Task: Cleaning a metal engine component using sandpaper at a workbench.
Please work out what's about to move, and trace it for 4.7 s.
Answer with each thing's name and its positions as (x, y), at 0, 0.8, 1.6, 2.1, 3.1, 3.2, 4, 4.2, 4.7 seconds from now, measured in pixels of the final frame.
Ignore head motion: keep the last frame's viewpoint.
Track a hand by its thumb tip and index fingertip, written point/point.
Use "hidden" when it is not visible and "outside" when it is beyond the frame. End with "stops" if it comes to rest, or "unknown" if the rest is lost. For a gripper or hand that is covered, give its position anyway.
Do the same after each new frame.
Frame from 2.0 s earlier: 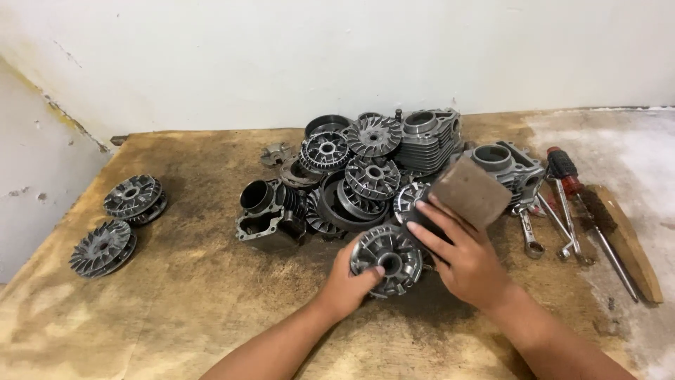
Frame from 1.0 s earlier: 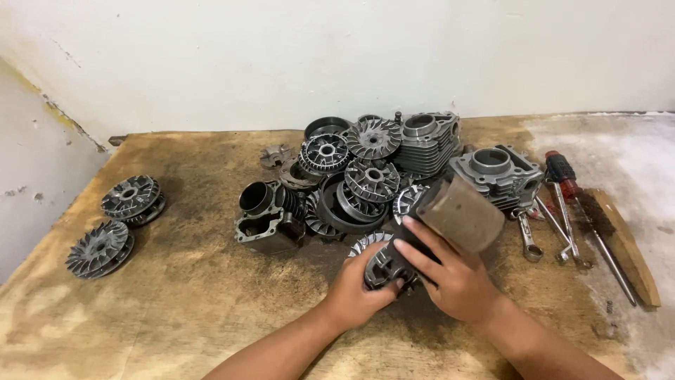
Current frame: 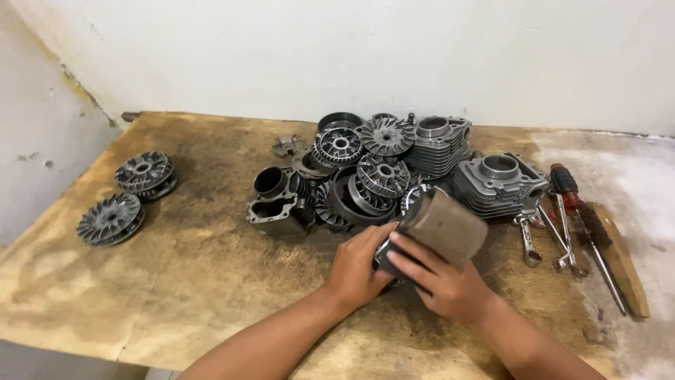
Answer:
curled brown and black sandpaper sheet: (439, 230) (432, 230) (484, 199) (471, 197) (455, 228) (458, 214) (464, 219) (477, 200) (465, 209)
metal variator pulley with roller slots: (387, 253) (383, 251) (391, 232) (396, 215) (393, 220) (394, 219) (395, 221) stops
left hand: (396, 263)/(400, 223) (393, 262)/(393, 227) (392, 250)/(388, 214) (390, 229)/(393, 200) (391, 233)/(394, 203) (388, 229)/(394, 203) (385, 236)/(397, 208) (387, 241)/(400, 210) (388, 239)/(394, 211)
right hand: (414, 269)/(388, 258) (407, 261)/(385, 254) (440, 234)/(425, 209) (421, 231)/(411, 212) (406, 250)/(393, 245) (416, 241)/(398, 237) (417, 237)/(405, 235) (430, 232)/(421, 213) (430, 247)/(408, 234)

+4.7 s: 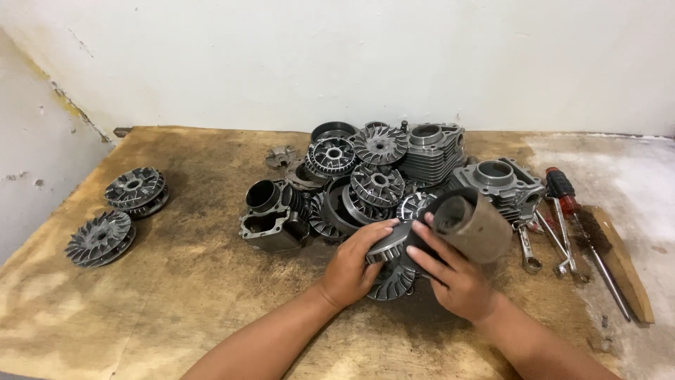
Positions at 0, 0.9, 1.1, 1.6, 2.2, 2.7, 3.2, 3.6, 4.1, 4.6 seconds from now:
curled brown and black sandpaper sheet: (462, 226) (439, 239) (460, 220) (445, 225) (449, 214) (444, 235) (447, 233) (449, 224) (432, 238) (475, 223)
metal variator pulley with roller slots: (392, 243) (384, 249) (391, 243) (381, 256) (382, 249) (379, 256) (379, 256) (382, 253) (375, 262) (383, 253)
left hand: (384, 257)/(390, 228) (382, 258)/(389, 230) (386, 259)/(391, 229) (397, 264)/(394, 232) (386, 260)/(387, 237) (385, 256)/(391, 231) (388, 258)/(392, 234) (387, 260)/(394, 230) (386, 253)/(396, 231) (392, 257)/(391, 238)
right hand: (426, 264)/(405, 252) (412, 272)/(383, 272) (426, 256)/(405, 240) (409, 260)/(387, 260) (413, 253)/(392, 239) (413, 265)/(382, 271) (421, 256)/(388, 256) (417, 263)/(392, 251) (399, 277)/(373, 279) (432, 252)/(415, 244)

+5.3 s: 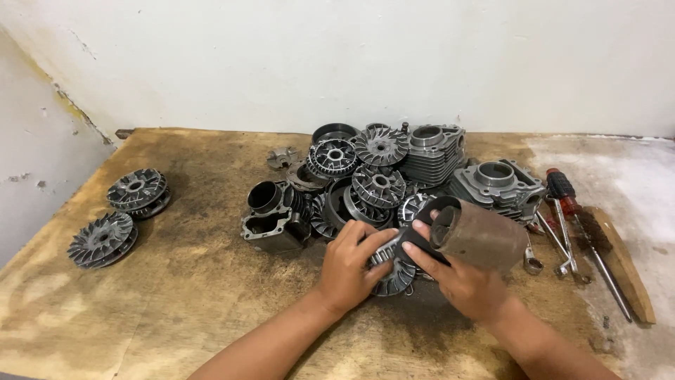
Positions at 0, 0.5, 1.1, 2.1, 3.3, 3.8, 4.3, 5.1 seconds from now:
curled brown and black sandpaper sheet: (468, 234) (452, 191) (437, 212) outside stops
metal variator pulley with roller slots: (386, 250) (370, 222) (354, 218) (420, 252) (398, 237) (377, 214) (361, 164) (345, 124)
left hand: (390, 258)/(393, 232) (378, 228)/(364, 209) (355, 217)/(337, 194) (373, 246)/(367, 203) (354, 255)/(348, 215) (334, 234)/(322, 199) (320, 193)/(310, 161) (320, 147)/(313, 131)
right hand: (423, 250)/(402, 250) (435, 232)/(406, 219) (425, 256)/(413, 220) (418, 257)/(430, 222) (417, 266)/(420, 224) (378, 241)/(389, 203) (361, 196)/(372, 171) (355, 156)/(359, 144)

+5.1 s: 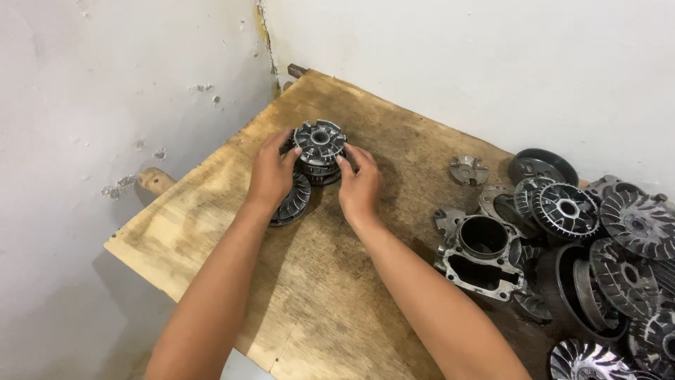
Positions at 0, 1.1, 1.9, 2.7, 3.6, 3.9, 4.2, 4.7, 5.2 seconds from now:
curled brown and black sandpaper sheet: outside outside outside (496, 313) (483, 300) (479, 305) (486, 314) (499, 311) (451, 304)
metal variator pulley with roller slots: (319, 141) (129, 224) stops
finned metal pulley plate: (591, 365) (591, 365) (432, 335) (416, 331) (416, 335) (429, 340) (431, 341) (415, 340) (400, 345)
left hand: (302, 150)/(293, 131) (302, 206)/(277, 161) (422, 336)/(418, 292) (411, 339)/(381, 286) (407, 362)/(385, 277) (405, 337)/(375, 274) (417, 339)/(388, 277) (381, 307)/(403, 292) (363, 303)/(407, 284)
right hand: (341, 157)/(345, 144) (331, 213)/(352, 188) (457, 331)/(452, 307) (491, 299)/(488, 281) (465, 327)/(464, 318) (442, 343)/(428, 323) (444, 344)/(427, 325) (460, 331)/(434, 308) (430, 326)/(407, 309)

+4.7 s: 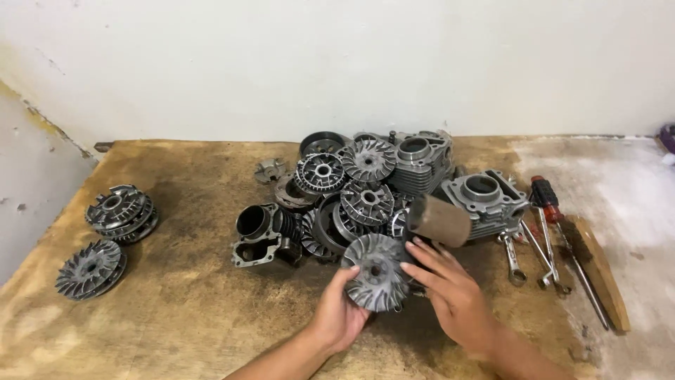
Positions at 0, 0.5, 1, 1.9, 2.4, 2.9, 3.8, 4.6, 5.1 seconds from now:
curled brown and black sandpaper sheet: (435, 224) (408, 237) (393, 242) (407, 229) (422, 230) (422, 230) (418, 235) (412, 227) (422, 230)
finned metal pulley plate: (377, 271) (364, 277) (360, 273) (367, 277) (370, 279) stops
left hand: (356, 269)/(378, 259) (338, 262)/(381, 249) (335, 260)/(373, 250) (352, 280)/(376, 269) (355, 283)/(386, 274) (367, 297)/(380, 273) (361, 279)/(385, 285) (349, 265)/(381, 265) (340, 261)/(380, 256)
right hand: (427, 286)/(402, 264) (402, 287)/(380, 269) (396, 298)/(373, 280) (394, 288)/(375, 263) (396, 273)/(384, 256) (400, 271)/(384, 249) (395, 273)/(377, 252) (388, 285)/(375, 261) (396, 277)/(381, 251)

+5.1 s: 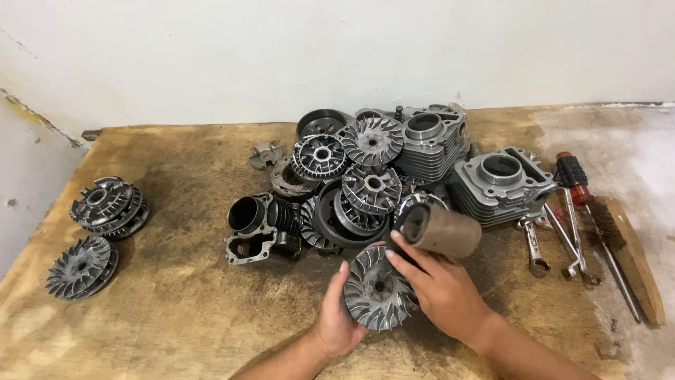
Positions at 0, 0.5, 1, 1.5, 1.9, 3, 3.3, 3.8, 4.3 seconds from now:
curled brown and black sandpaper sheet: (437, 230) (425, 234) (433, 230) (439, 237) (441, 232) (433, 235) (429, 242) (430, 228) (445, 228)
left hand: (343, 264)/(388, 255) (351, 269)/(388, 273) (349, 268)/(390, 261) (344, 266)/(383, 256) (349, 269)/(386, 258) (345, 268)/(385, 254) (340, 261)/(384, 251) (338, 262)/(386, 254) (345, 267)/(381, 238)
right hand: (407, 278)/(390, 251) (400, 281)/(381, 265) (399, 284)/(383, 259) (402, 277)/(388, 250) (401, 276)/(385, 253) (401, 279)/(387, 255) (396, 283)/(381, 260) (392, 288)/(377, 266) (402, 279)/(390, 248)

